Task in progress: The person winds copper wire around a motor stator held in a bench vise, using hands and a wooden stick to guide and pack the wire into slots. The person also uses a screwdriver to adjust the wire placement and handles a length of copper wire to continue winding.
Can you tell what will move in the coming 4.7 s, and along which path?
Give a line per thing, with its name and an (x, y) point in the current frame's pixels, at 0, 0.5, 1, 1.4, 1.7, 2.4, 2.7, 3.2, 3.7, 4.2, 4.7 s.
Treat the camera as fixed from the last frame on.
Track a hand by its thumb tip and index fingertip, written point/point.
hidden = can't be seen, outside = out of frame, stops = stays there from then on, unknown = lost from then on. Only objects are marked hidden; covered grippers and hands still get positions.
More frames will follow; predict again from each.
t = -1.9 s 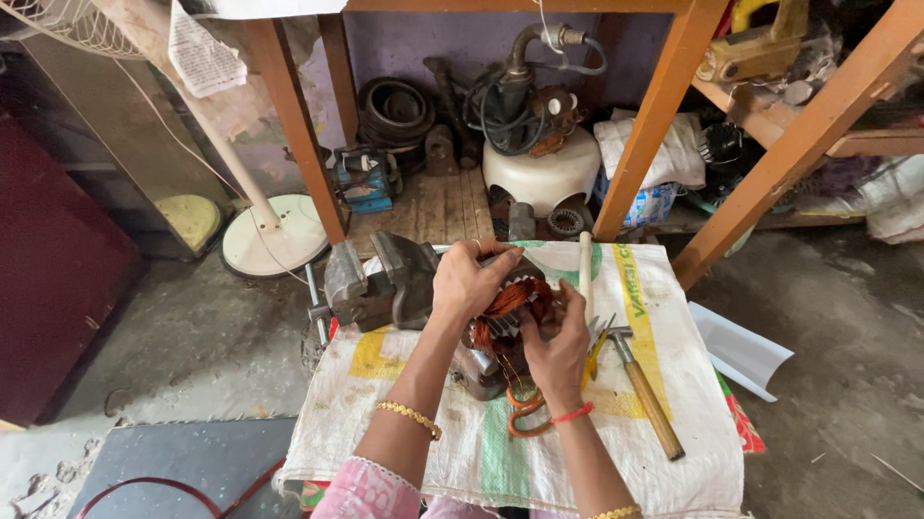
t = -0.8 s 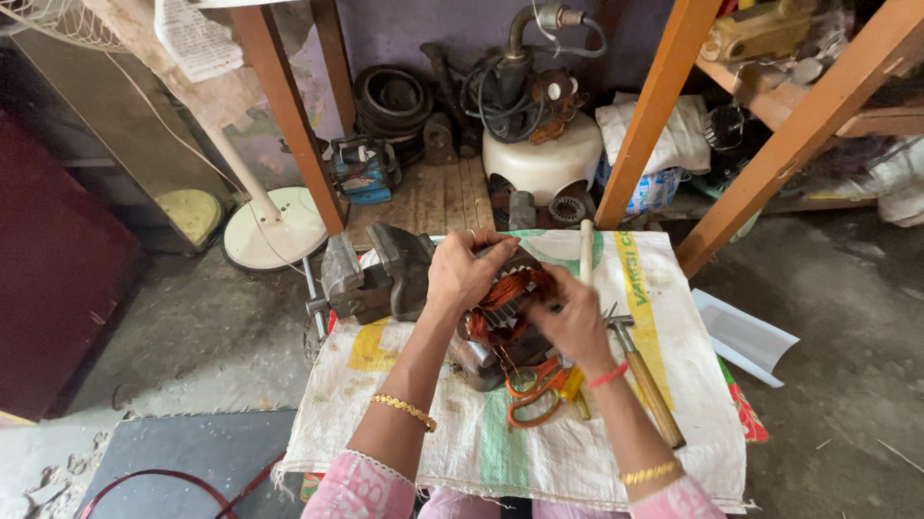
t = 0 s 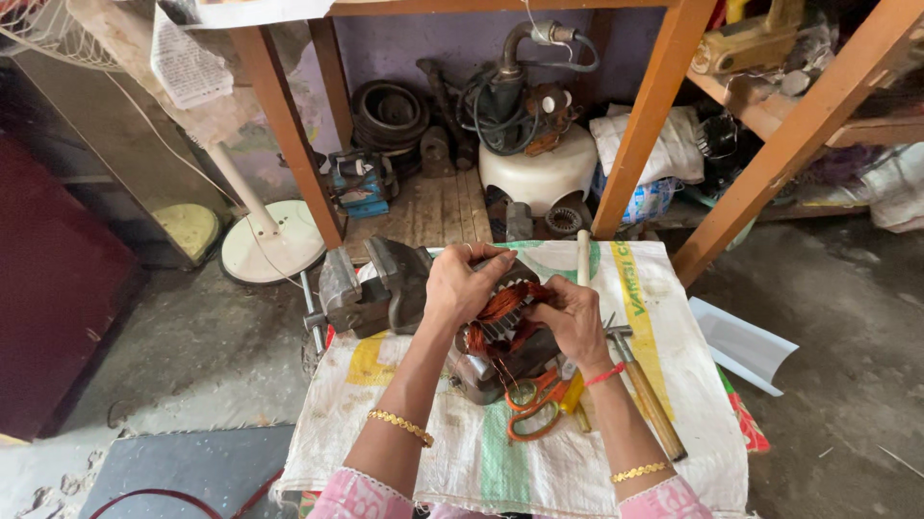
left hand: (510, 257)/(502, 254) (509, 258)/(501, 253) (511, 257)/(503, 253) (511, 255)/(501, 252) (510, 258)/(503, 253) (505, 260)/(501, 256) (508, 261)/(503, 255) (510, 257)/(503, 254) (506, 257)/(501, 255) (510, 253)/(505, 251) (499, 272)/(462, 236)
right hand: (532, 308)/(532, 302) (527, 304)/(539, 277) (529, 303)/(538, 297) (515, 322)/(536, 297) (521, 327)/(562, 286) (576, 356)/(605, 340) (573, 369)/(596, 357) stops

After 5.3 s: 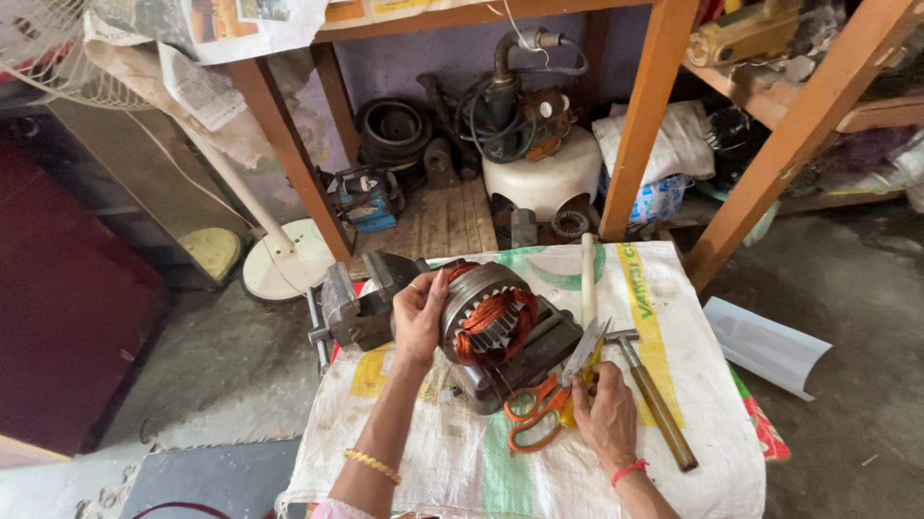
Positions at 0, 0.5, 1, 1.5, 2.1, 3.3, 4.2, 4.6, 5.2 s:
motor stator with copper windings: (485, 310) (464, 321) (493, 333) (500, 308) (487, 303) (493, 323) stops
left hand: (443, 276)/(451, 274) (519, 287)/(492, 275) (522, 379)/(545, 337) (520, 385)/(517, 378) (483, 376)/(487, 367) (522, 284)/(484, 267) (529, 285)/(518, 272) stops
right hand: (574, 378)/(592, 371) (574, 378)/(592, 369) (575, 378)/(595, 369) (576, 376)/(592, 368) (508, 340)/(515, 268) (524, 373)/(521, 363) (510, 357)/(516, 358) (521, 381)/(521, 373) (517, 375)/(523, 364)

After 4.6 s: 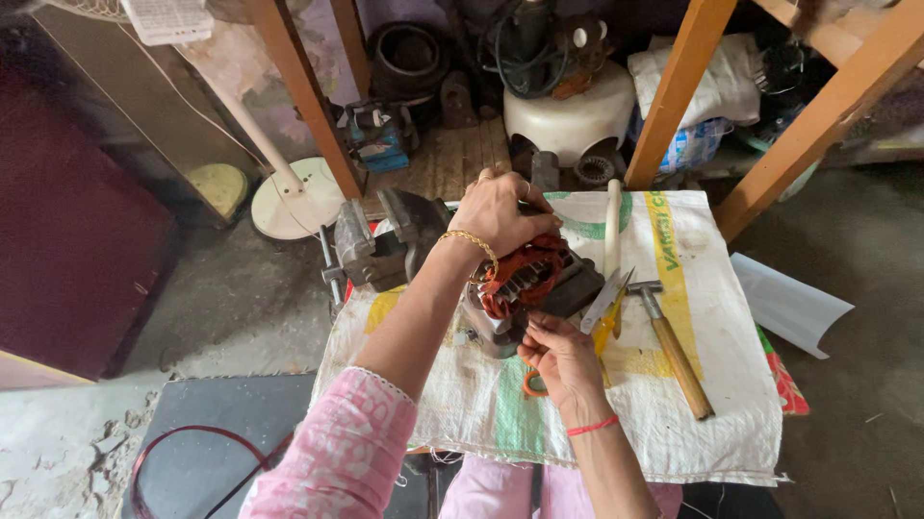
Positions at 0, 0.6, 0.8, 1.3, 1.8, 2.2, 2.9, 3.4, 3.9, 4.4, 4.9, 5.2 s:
right hand: (535, 327)/(536, 319) (533, 321)/(539, 310) (528, 310)/(534, 305) (540, 317)/(537, 309) (534, 314)/(531, 313) (538, 316)/(533, 323) (558, 290)/(559, 292) (539, 277)/(562, 237) (543, 282)/(551, 236) (519, 268)/(560, 211) (520, 266)/(541, 232) (526, 265)/(541, 223)

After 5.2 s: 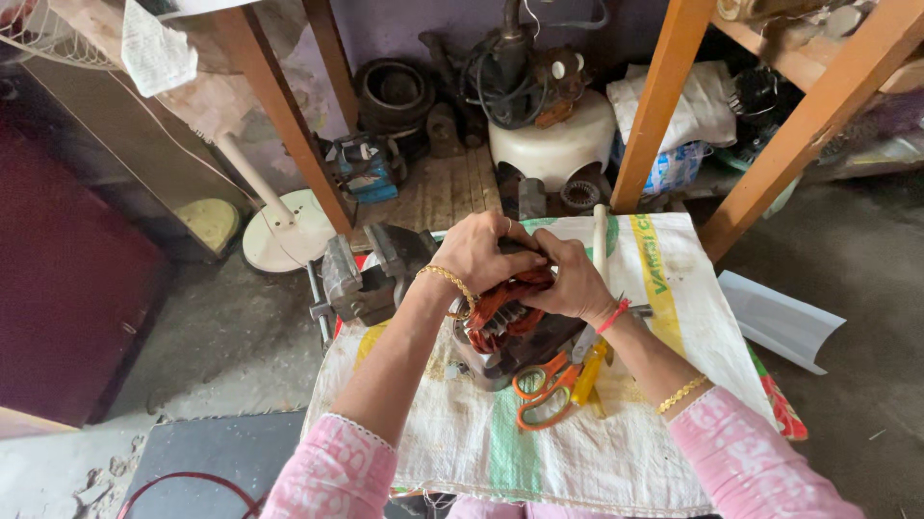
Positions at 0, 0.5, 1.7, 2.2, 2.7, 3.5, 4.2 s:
left hand: (534, 265)/(531, 249) (536, 264)/(531, 249) (535, 268)/(532, 252) (532, 271)/(534, 253) (539, 260)/(530, 248) (532, 312)/(488, 243) (508, 303)/(489, 241)
right hand: (513, 296)/(526, 254) (510, 334)/(519, 253) (489, 327)/(537, 252) (508, 313)/(509, 250) (537, 323)/(565, 255) (521, 295)/(513, 234) (517, 283)/(513, 236)

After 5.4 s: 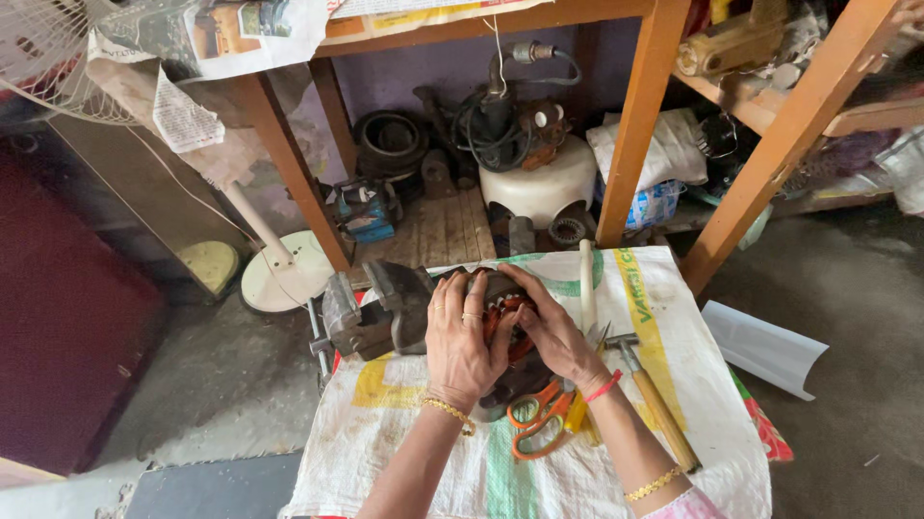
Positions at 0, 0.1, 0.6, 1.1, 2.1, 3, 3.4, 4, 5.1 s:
left hand: (512, 315)/(478, 273) (510, 313)/(479, 272) (507, 311)/(481, 277) (474, 316)/(464, 281) (522, 288)/(517, 281) (519, 288)/(519, 280) (518, 288)/(519, 281) (516, 271)/(518, 280) (489, 349)/(469, 281)
right hand: (515, 310)/(505, 266) (516, 308)/(506, 268) (521, 302)/(507, 275) (540, 299)/(537, 262) (471, 375)/(477, 370) (468, 383)/(474, 370) (474, 385)/(477, 371) (494, 345)/(498, 333) (493, 342)/(478, 321)

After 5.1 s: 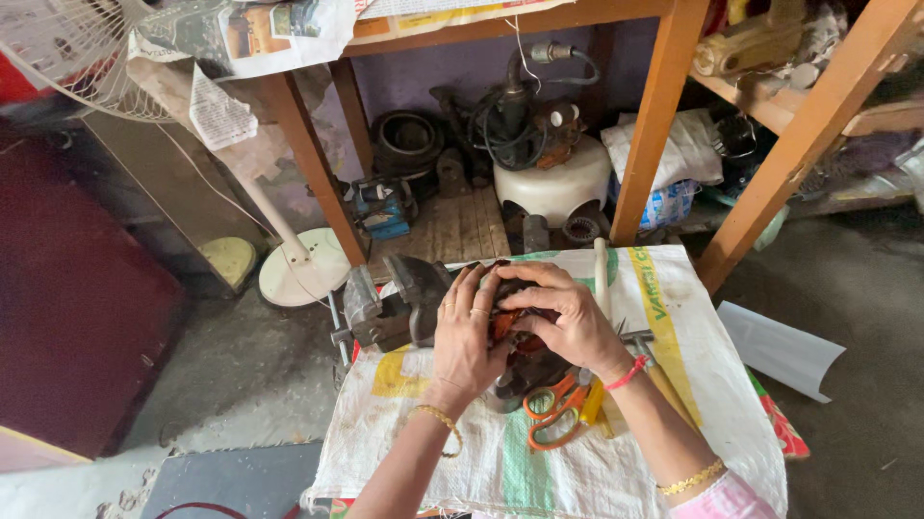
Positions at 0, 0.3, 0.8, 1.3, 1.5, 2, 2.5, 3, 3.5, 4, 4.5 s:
left hand: (512, 333)/(495, 267) (510, 322)/(488, 265) (520, 323)/(490, 265) (522, 320)/(490, 263) (529, 325)/(499, 264) (425, 367)/(411, 353) (459, 392)/(435, 376) (460, 393)/(435, 375) (439, 311)/(441, 305) (477, 322)/(489, 293) (479, 316)/(486, 287)
right hand: (517, 326)/(503, 305) (519, 322)/(508, 304) (517, 318)/(508, 299) (520, 318)/(516, 306) (518, 321)/(524, 310) (603, 342)/(613, 339) (602, 353)/(611, 348) stops

